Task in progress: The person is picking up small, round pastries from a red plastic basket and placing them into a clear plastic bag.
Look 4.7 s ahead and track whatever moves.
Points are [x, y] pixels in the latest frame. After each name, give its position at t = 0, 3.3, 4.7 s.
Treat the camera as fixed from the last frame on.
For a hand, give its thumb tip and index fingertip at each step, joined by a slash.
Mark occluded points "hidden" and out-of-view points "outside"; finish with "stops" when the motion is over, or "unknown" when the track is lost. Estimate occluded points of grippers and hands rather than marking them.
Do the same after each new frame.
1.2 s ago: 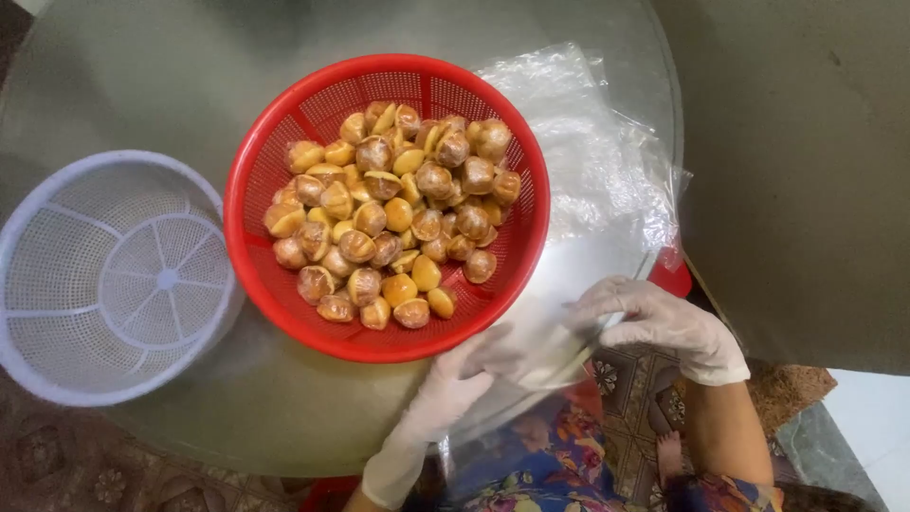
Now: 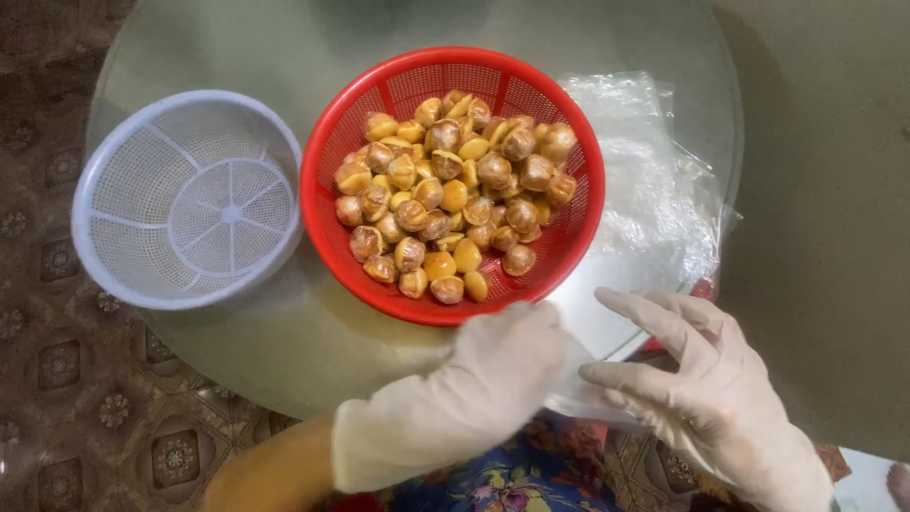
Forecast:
clear plastic bag: [583, 373] [544, 394] [467, 341]
right hand: [609, 401]/[588, 376] [581, 397]/[587, 413] [518, 386]/[474, 388]

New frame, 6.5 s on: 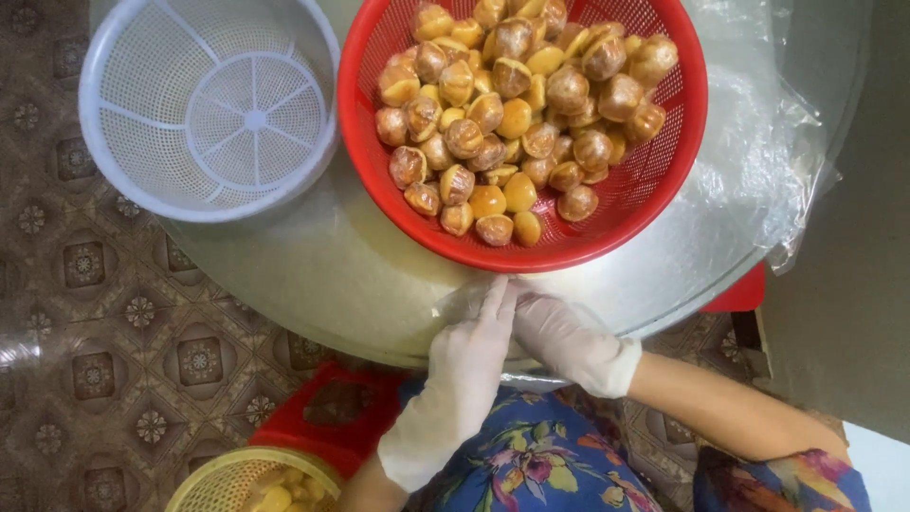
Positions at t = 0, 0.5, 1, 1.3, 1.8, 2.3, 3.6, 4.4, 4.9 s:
clear plastic bag: [512, 324] [526, 333] [526, 337] [529, 333] [535, 325] [511, 315] [507, 317] [521, 312] [537, 319]
round golden pastry: [464, 138] [464, 138] [464, 141] [462, 153] [482, 219] [503, 290] hidden [487, 288] [492, 295]
left hand: [481, 318]/[507, 286] [478, 336]/[499, 290] [473, 333]/[484, 290] [477, 320]/[487, 279] [470, 333]/[490, 291] [477, 323]/[495, 276] [471, 298]/[496, 268] [492, 298]/[495, 288] [501, 302]/[501, 290]
right hand: [563, 307]/[526, 308] [523, 344]/[506, 339] [459, 153]/[460, 110] [481, 172]/[452, 160] [489, 234]/[470, 205] [501, 296]/[497, 293] [482, 291]/[503, 303] [515, 339]/[512, 331] [513, 227]/[499, 193]

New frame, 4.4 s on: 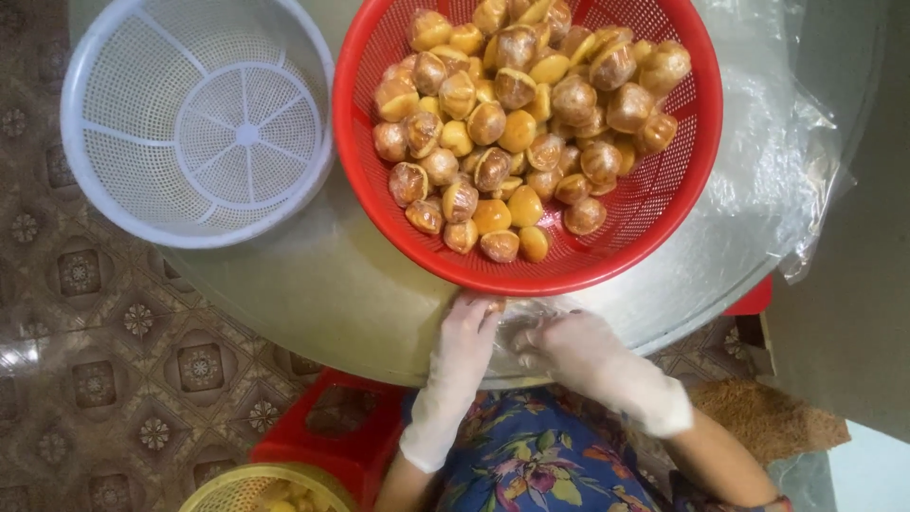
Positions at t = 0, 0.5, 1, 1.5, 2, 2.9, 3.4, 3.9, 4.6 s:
clear plastic bag: [526, 330] [543, 337] [544, 334] [541, 334] [524, 341] [530, 337] [546, 334] [528, 335] [556, 329]
round golden pastry: [525, 206] [522, 211] [522, 212] [525, 221] [523, 319] hidden hidden hidden hidden
round golden pastry: [533, 243] [533, 243] [533, 243] [533, 243] [533, 243] [533, 243] [545, 227] [578, 308] [548, 329]
left hand: [496, 315]/[499, 305] [506, 320]/[505, 307] [505, 323]/[505, 302] [506, 321]/[504, 297] [506, 316]/[507, 299] [512, 322]/[525, 296] [513, 324]/[520, 306] [500, 350]/[507, 340] [556, 341]/[553, 302]
right hand: [521, 359]/[517, 349] [517, 242]/[501, 206] [534, 232]/[515, 206] [537, 238]/[541, 202] [521, 346]/[528, 312] [520, 322]/[518, 300] [544, 246]/[539, 228] [568, 329]/[555, 284] [611, 306]/[617, 289]

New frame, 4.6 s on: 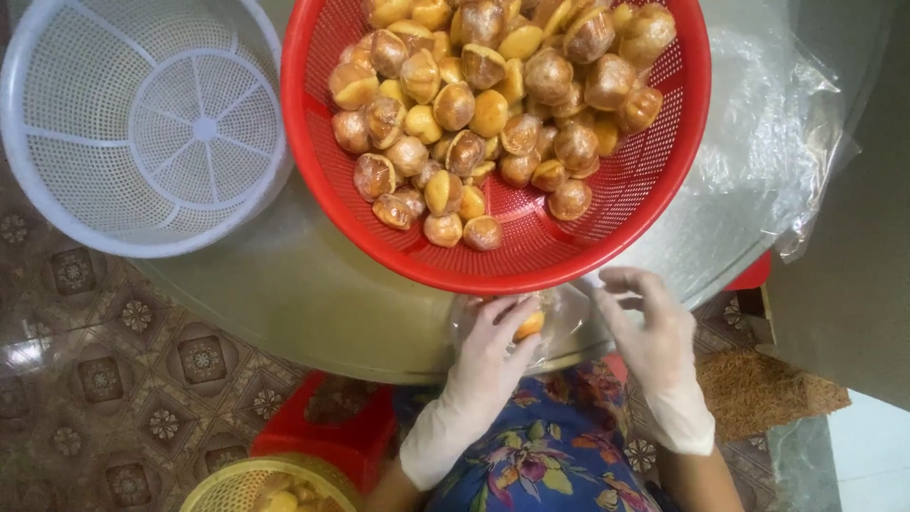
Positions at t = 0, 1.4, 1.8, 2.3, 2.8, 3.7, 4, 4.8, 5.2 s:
clear plastic bag: [537, 324] [541, 324] [542, 328] [539, 328] [537, 325] [537, 326] [539, 327] [528, 329] [519, 324]
round golden pastry: [529, 324] [541, 304] [542, 308] [540, 310] [543, 302] stops
round golden pastry: [576, 146] [576, 146] [576, 146] [576, 146] [576, 146] [576, 146] [576, 146] [576, 148] [566, 204]
left hand: [538, 336]/[533, 296] [555, 314]/[529, 301] [552, 318]/[536, 297] [538, 321]/[532, 301] [540, 305]/[529, 296] [531, 295]/[534, 294] [539, 293]/[533, 293] [529, 332]/[535, 315] [479, 365]/[477, 354]
right hand: [594, 298]/[601, 279] [556, 309]/[567, 275] [553, 292]/[562, 276] [547, 306]/[560, 277] [537, 327]/[552, 292] [552, 310]/[561, 283] [551, 300]/[566, 293] [557, 208]/[548, 149] [557, 229]/[535, 187]

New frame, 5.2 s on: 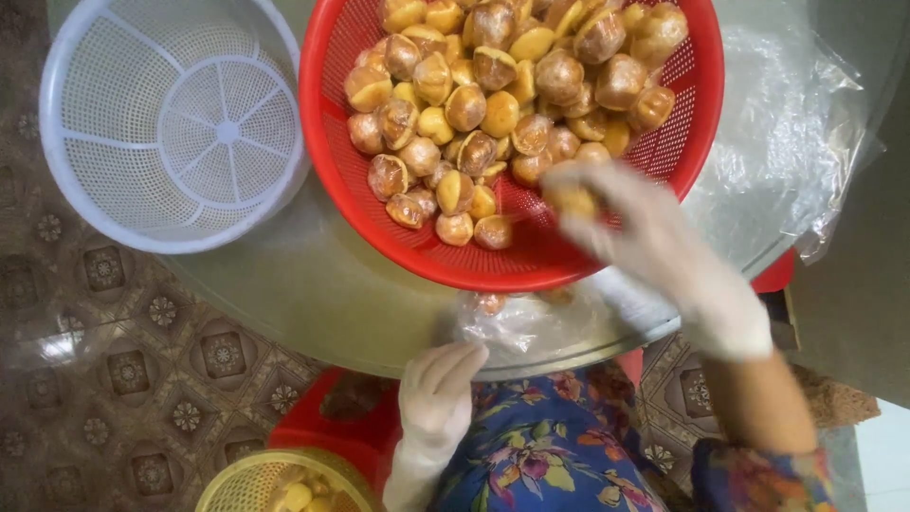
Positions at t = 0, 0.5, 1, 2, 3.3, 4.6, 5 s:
round golden pastry: [573, 202] [525, 321] [510, 317] [504, 333] stops
round golden pastry: [493, 68] [493, 68] [493, 68] [493, 68] [493, 68] [501, 91] [496, 145]
left hand: [486, 361]/[484, 351] [505, 353]/[509, 312] [495, 333]/[499, 332] [502, 356]/[509, 320] [490, 358]/[496, 359] [489, 361]/[519, 337] [491, 357]/[519, 335]
right hand: [563, 227]/[542, 185] [520, 339]/[501, 303] [488, 336]/[508, 297] [498, 346]/[523, 320] [515, 350]/[517, 343] [499, 112]/[486, 82] [486, 172]/[479, 146]

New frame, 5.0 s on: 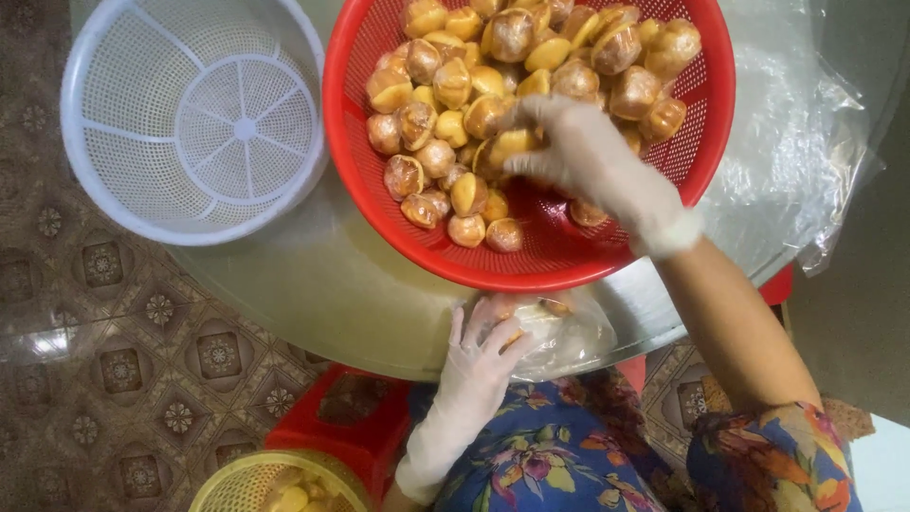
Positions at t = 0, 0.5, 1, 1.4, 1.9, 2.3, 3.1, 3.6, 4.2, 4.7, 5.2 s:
round golden pastry: [513, 149] [527, 329] [524, 318] stops
round golden pastry: [514, 119] [514, 119] [514, 119] [514, 119] [514, 119] [514, 119] [514, 119] [515, 120] [535, 148] [541, 333] [536, 345]
left hand: [498, 359]/[527, 337] [507, 343]/[522, 333] [496, 353]/[514, 338] [493, 354]/[515, 339] [500, 348]/[511, 341] [501, 346]/[514, 339] [502, 348]/[512, 342] [483, 367]/[515, 347] [511, 367]/[506, 351] [516, 360]/[520, 353] [505, 378]/[517, 362]
right hand: [504, 175]/[498, 149] [542, 320]/[550, 330] [540, 294]/[527, 283] [555, 280]/[551, 273] [539, 307]/[526, 308] [536, 297]/[531, 311] [511, 350]/[518, 312] [526, 133]/[502, 125] [526, 179]/[528, 136] [530, 357]/[522, 317] [521, 348]/[518, 307]

